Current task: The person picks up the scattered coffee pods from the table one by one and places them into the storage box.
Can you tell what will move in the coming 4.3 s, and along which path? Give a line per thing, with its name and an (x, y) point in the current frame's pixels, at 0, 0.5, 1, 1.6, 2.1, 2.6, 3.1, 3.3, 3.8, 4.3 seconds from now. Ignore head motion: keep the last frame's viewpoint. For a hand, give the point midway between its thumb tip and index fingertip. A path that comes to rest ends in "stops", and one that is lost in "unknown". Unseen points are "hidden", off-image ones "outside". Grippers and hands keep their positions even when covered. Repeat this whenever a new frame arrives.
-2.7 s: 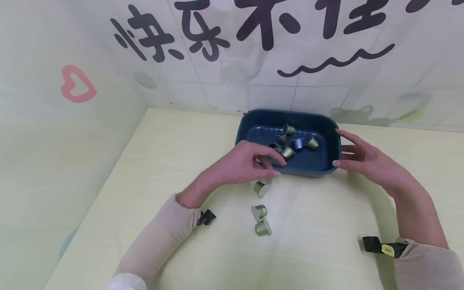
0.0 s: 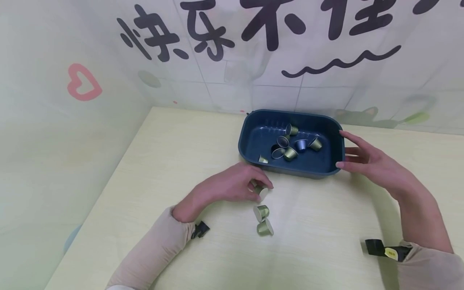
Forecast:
green coffee pod: (262, 192) (262, 192) (263, 191) (266, 190) (269, 193) (273, 193) (274, 191) (274, 188) (274, 176) (271, 162)
left hand: (259, 196) (259, 196) (260, 195) (263, 195) (265, 197) (269, 197) (270, 195) (270, 192) (269, 179) (267, 163)

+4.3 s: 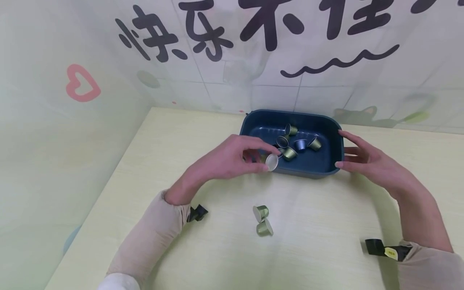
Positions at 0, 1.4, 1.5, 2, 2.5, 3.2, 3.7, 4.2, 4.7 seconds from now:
green coffee pod: (270, 162) (275, 134) (275, 135) (275, 138) (275, 140) (276, 143) stops
left hand: (267, 163) (270, 134) (271, 136) (271, 138) (272, 140) (271, 143) stops

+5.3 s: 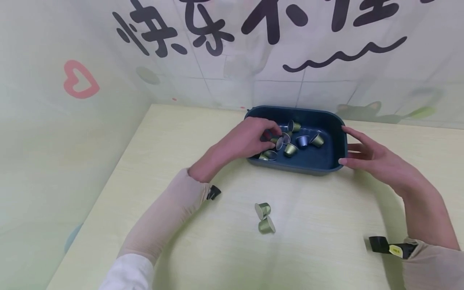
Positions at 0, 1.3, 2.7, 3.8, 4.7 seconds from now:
left hand: (270, 141) (270, 161) (263, 196) (262, 209) (260, 214)

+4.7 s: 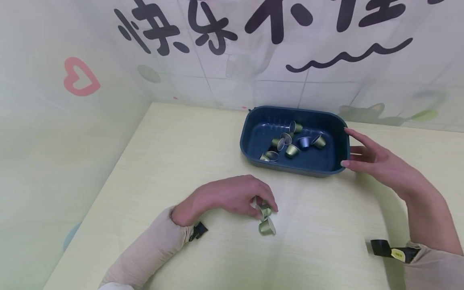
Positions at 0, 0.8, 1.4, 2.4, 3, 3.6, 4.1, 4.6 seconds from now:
green coffee pod: (265, 210) (265, 211) (267, 206) (267, 196) (269, 186) (271, 176) (271, 168) (272, 159)
left hand: (261, 215) (261, 215) (263, 210) (263, 198) (264, 190) (266, 181) (267, 170) (267, 160)

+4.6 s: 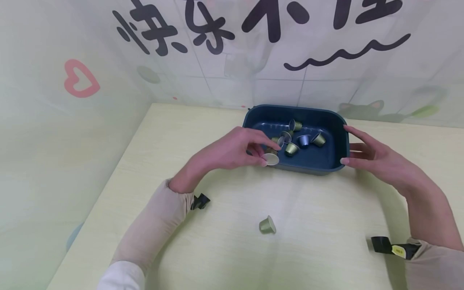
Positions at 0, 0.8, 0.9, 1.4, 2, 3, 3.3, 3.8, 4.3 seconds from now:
green coffee pod: (270, 158) (274, 146) (274, 144) (276, 137) (275, 132) (277, 130) stops
left hand: (266, 159) (266, 146) (267, 145) (270, 137) (271, 132) (273, 130) (276, 128) (275, 131) (274, 132)

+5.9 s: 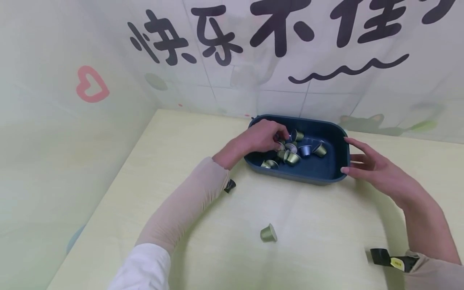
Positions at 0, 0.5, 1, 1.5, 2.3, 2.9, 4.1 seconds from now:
left hand: (278, 144) (283, 143) (287, 144) (286, 146) (281, 149) (276, 180) (269, 228)

